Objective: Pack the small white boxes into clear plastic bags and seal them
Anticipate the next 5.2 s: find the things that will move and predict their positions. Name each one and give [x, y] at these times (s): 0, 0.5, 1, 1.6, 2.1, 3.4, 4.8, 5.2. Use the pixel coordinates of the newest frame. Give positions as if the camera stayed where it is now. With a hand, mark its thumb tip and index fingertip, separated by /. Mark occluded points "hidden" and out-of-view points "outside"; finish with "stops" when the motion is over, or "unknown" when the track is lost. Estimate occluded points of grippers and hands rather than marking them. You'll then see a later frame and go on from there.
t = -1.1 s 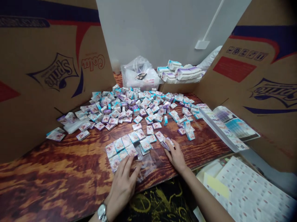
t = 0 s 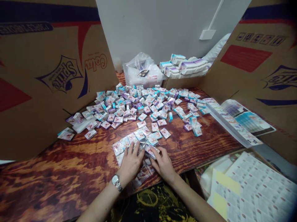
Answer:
left hand: [138, 157]/[144, 149] [138, 156]/[144, 149] [141, 153]/[145, 149] [141, 152]/[145, 149] [143, 150]/[144, 149] [138, 155]/[144, 148] [139, 160]/[150, 149] [147, 150]/[144, 134]
right hand: [153, 158]/[151, 148] [150, 155]/[149, 146] [152, 155]/[150, 145] [151, 154]/[150, 144] [153, 153]/[151, 144] [150, 154]/[150, 144] [156, 146]/[155, 137] [159, 145]/[156, 144]

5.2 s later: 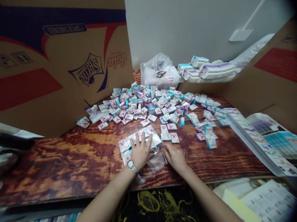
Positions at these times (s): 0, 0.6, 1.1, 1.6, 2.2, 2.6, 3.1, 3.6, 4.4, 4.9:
left hand: [152, 151]/[152, 135] [159, 146]/[160, 133] [158, 151]/[157, 135] [147, 186]/[146, 171] [148, 188]/[145, 172] [149, 191]/[146, 173] [122, 178]/[116, 172] [124, 173]/[124, 175] [122, 172]/[121, 175] [120, 174]/[121, 174]
right hand: [165, 149]/[163, 147] [164, 151]/[165, 145] [165, 153]/[167, 152] [135, 158]/[130, 146] [134, 150]/[126, 144] [130, 150]/[121, 144] [134, 165]/[130, 160] [124, 180]/[125, 177] [156, 176]/[158, 179] unknown

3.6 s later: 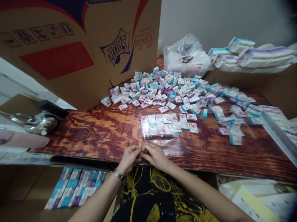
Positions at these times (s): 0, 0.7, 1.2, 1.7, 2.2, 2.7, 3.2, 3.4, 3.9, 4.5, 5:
clear plastic bag filled with small boxes: [161, 131] [160, 131] [159, 132] [159, 132] [159, 131] [160, 131] [160, 130] [159, 129] [159, 126] [160, 124] [159, 124]
left hand: [145, 148]/[143, 150] [142, 147]/[140, 150] [141, 148]/[139, 149] [134, 149]/[135, 145] [170, 137]/[168, 121] [168, 135]/[168, 121] [137, 145]/[147, 144] [142, 145]/[148, 144] [139, 140]/[146, 136] [142, 130]/[143, 134] [143, 126]/[142, 129]
right hand: [142, 154]/[143, 153] [175, 156]/[176, 159] unknown

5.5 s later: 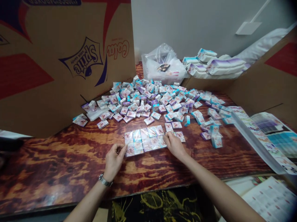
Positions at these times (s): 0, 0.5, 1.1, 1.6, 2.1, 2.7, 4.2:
clear plastic bag filled with small boxes: [145, 140] [145, 140] [143, 148] [143, 148] [144, 145] [144, 148] [156, 159]
left hand: [126, 147]/[124, 149] [127, 145]/[124, 149] [122, 152]/[121, 155] [122, 152]/[121, 150] [130, 158]/[123, 146] [127, 153]/[124, 146] [201, 200]/[207, 189]
right hand: [165, 136]/[166, 140] [165, 135]/[167, 139] [164, 142]/[166, 147] [166, 143]/[163, 143] [162, 153]/[166, 140] [162, 153]/[164, 139] outside/[253, 208]

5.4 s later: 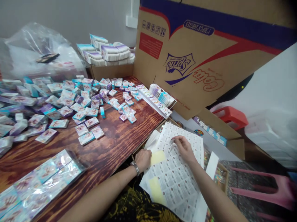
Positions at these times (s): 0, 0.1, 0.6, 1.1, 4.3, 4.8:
clear plastic bag filled with small boxes: [37, 189] [37, 189] [11, 206] [22, 198] hidden hidden
small white sticker label: [173, 144] [164, 141] [45, 183] [12, 200] hidden hidden
left hand: [154, 156]/[153, 153] [151, 153]/[153, 149] [27, 219]/[28, 212] outside unknown
right hand: [176, 139]/[174, 140] [169, 140]/[168, 140] [56, 176]/[58, 176] [20, 191]/[23, 191] outside outside

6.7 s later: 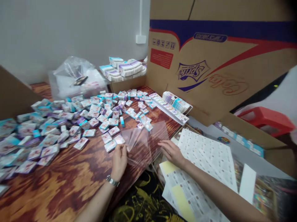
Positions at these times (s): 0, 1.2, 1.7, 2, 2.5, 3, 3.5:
empty clear plastic bag: [143, 144] [100, 176] [93, 184] [92, 182] [84, 191] [81, 194] [84, 193]
left hand: [126, 146]/[125, 148] [94, 220]/[98, 207] [77, 194]/[83, 177] [73, 200]/[78, 177] outside/[47, 192] [48, 216]/[63, 183] [48, 221]/[61, 188]
right hand: [162, 149]/[158, 144] [89, 156]/[90, 156] [84, 174]/[77, 176] [92, 183]/[85, 182] [86, 181]/[79, 168] unknown

